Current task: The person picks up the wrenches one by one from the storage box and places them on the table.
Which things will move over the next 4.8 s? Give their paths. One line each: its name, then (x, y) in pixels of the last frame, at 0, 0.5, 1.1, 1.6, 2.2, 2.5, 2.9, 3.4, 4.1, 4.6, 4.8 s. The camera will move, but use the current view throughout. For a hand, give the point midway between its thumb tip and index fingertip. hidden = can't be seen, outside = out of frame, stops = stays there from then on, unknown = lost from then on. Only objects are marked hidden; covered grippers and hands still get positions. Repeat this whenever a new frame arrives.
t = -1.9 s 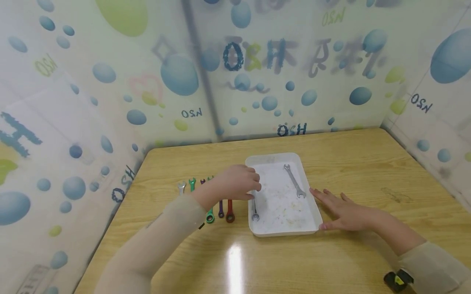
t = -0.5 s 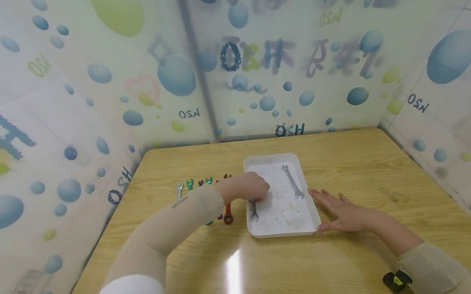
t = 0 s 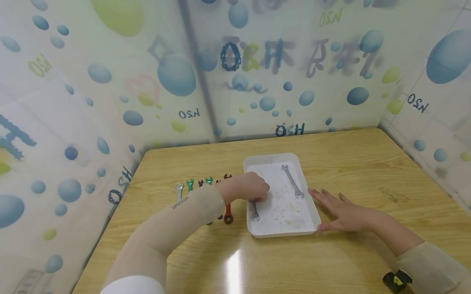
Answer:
small silver open-end wrench: (254, 205) (255, 204) (255, 202) (248, 202) (234, 204) (220, 205) (210, 204) (196, 203) (175, 205) (170, 206) (169, 206)
left hand: (253, 197) (251, 197) (250, 195) (241, 195) (226, 195) (216, 199) (206, 198) (190, 198) (173, 202) (166, 205) (165, 205)

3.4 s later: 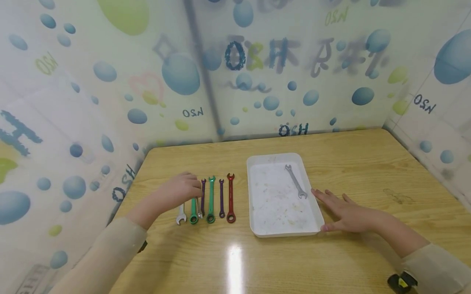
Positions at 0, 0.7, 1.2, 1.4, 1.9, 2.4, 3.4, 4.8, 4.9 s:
small silver open-end wrench: (199, 202) (179, 203) (173, 204) stops
left hand: (193, 196) (176, 201) (169, 203) (168, 203) (169, 202) (169, 203) (169, 202) (214, 186) (219, 185)

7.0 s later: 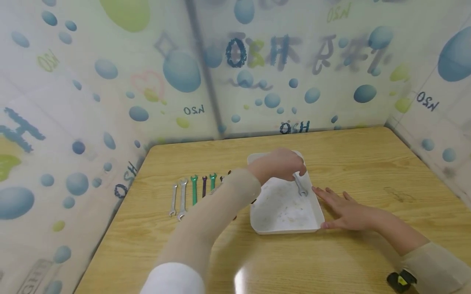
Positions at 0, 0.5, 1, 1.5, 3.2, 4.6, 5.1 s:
larger silver open-end wrench: (297, 180) (297, 180) (297, 180) (293, 181) (286, 177) hidden (217, 176)

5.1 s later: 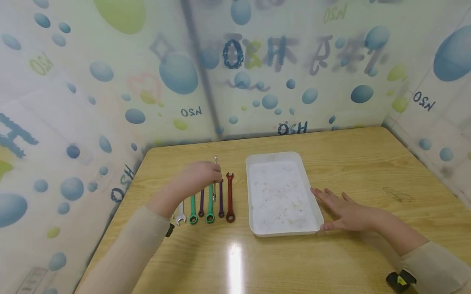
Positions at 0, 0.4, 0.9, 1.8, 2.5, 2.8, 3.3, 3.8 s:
larger silver open-end wrench: (215, 179) (195, 185) (180, 191) (159, 201) (163, 202) stops
left hand: (211, 183) (193, 189) (176, 195) (156, 205) stops

